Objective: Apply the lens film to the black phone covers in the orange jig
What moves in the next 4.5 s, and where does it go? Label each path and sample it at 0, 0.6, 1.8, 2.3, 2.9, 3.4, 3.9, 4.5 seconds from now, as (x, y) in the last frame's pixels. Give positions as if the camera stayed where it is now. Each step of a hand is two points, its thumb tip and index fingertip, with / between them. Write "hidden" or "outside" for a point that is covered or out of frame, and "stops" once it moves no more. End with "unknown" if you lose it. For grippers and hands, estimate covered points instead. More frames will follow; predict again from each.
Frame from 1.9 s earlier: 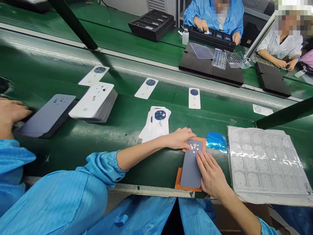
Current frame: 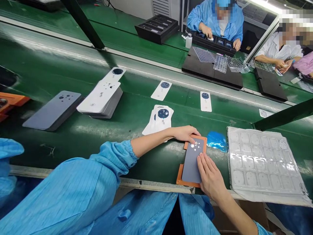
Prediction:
white phone cover with grey inner side: (193, 161) (245, 102) (250, 104) stops
white phone cover with grey inner side: (206, 101) (206, 101) (211, 110) (201, 103) (188, 92) (178, 84) (210, 118) (215, 125)
round lens film: hidden hidden hidden hidden (231, 149) (191, 146) (198, 149) (198, 149)
left hand: (196, 144)/(200, 140) (185, 82)/(186, 90) (210, 117)/(207, 117) unknown
right hand: (202, 176)/(197, 158) (245, 110)/(244, 114) (262, 141)/(262, 138) (285, 144)/(287, 146) (231, 149)/(229, 146) (194, 155)/(189, 149) (219, 128)/(218, 127) (221, 128)/(218, 128)

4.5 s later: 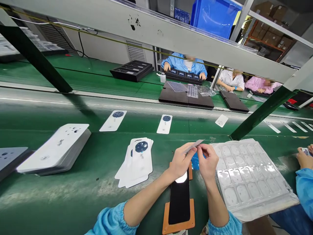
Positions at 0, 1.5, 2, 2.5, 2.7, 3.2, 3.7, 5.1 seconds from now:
white phone cover with grey inner side: (194, 146) (182, 192) (181, 195) (181, 196) (181, 197) (215, 176) (222, 184) (215, 120)
left hand: (196, 149)/(201, 143) (174, 187)/(181, 180) (172, 197)/(178, 179) (171, 196)/(178, 183) (171, 205)/(180, 185) (193, 183)/(194, 175) (196, 181)/(195, 184) (174, 139)/(176, 143)
right hand: (199, 148)/(197, 148) (192, 184)/(182, 176) (190, 189)/(181, 175) (193, 201)/(183, 182) (194, 200)/(183, 182) (210, 181)/(207, 178) (210, 184)/(206, 181) (203, 129)/(205, 131)

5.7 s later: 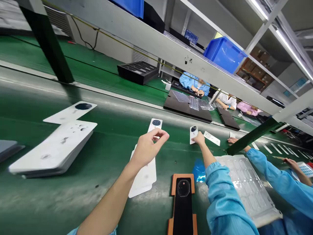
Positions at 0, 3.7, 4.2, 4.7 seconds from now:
clear plastic tray: (249, 188) outside outside outside
right hand: (192, 139)/(195, 134) outside outside/(249, 231) (229, 208)/(228, 203)

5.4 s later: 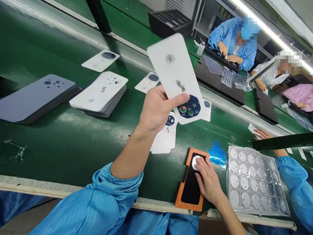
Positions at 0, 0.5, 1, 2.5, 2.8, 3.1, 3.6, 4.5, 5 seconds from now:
white phone cover with grey inner side: (176, 78) (159, 69) (134, 60) (215, 137) (221, 143) (220, 143) (208, 120) (197, 180) (193, 181)
white phone cover with grey inner side: (206, 110) (207, 110) (211, 112) (174, 135) stops
left hand: (191, 96)/(185, 91) (175, 82)/(169, 78) (157, 75)/(153, 77) (226, 143)/(228, 138) (230, 152)/(235, 140) (230, 154)/(236, 141) (214, 122)/(214, 124) (186, 170)/(198, 168) (184, 179)/(195, 168)
right hand: (199, 174)/(193, 166) (204, 116)/(214, 110) (206, 111)/(215, 109) (234, 146)/(229, 144) (231, 144)/(226, 141) (233, 145)/(227, 142) (228, 153)/(226, 155) (209, 178)/(203, 171) (200, 185)/(199, 166)

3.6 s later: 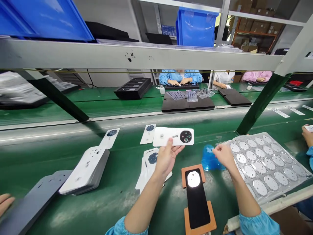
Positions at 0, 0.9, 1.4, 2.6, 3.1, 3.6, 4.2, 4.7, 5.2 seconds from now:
white phone cover with grey inner side: (173, 136) (197, 190) (196, 193) (198, 158) (201, 157) (206, 126) stops
white phone cover with grey inner side: (148, 134) (148, 134) (148, 134) (148, 134) (148, 134) (165, 129) (174, 122) (168, 145) (164, 142)
round lens film: hidden hidden hidden hidden hidden hidden (226, 149) (204, 163) (192, 177)
left hand: (174, 136)/(180, 136) (184, 190)/(194, 181) (187, 200)/(193, 183) (192, 159)/(193, 160) (196, 160)/(193, 164) (177, 133)/(171, 128) (172, 124)/(167, 124) (171, 140)/(171, 142) (178, 144)/(177, 143)
right hand: (214, 150)/(214, 154) (206, 185)/(200, 181) (206, 197)/(195, 179) (195, 160)/(197, 162) (199, 162)/(202, 161) (191, 132)/(193, 134) (226, 152)/(227, 147) (206, 164)/(205, 163) (192, 174)/(196, 172)

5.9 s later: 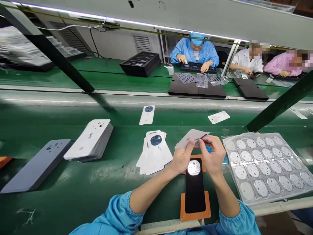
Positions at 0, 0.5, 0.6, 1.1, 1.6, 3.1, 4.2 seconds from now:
white phone cover with grey inner side: (192, 138) (198, 141) (203, 141) (206, 148) (179, 134) (194, 183) (211, 182)
left hand: (194, 139)/(201, 138) (196, 146)/(202, 137) (198, 148)/(203, 137) (203, 155)/(206, 138) (178, 134)/(183, 132) (185, 188)/(192, 172) (204, 177)/(205, 177)
right hand: (202, 141)/(201, 140) (203, 143)/(201, 142) (204, 143)/(201, 142) (205, 143)/(202, 143) (221, 153)/(220, 155) (206, 189)/(195, 169) (223, 170)/(216, 161)

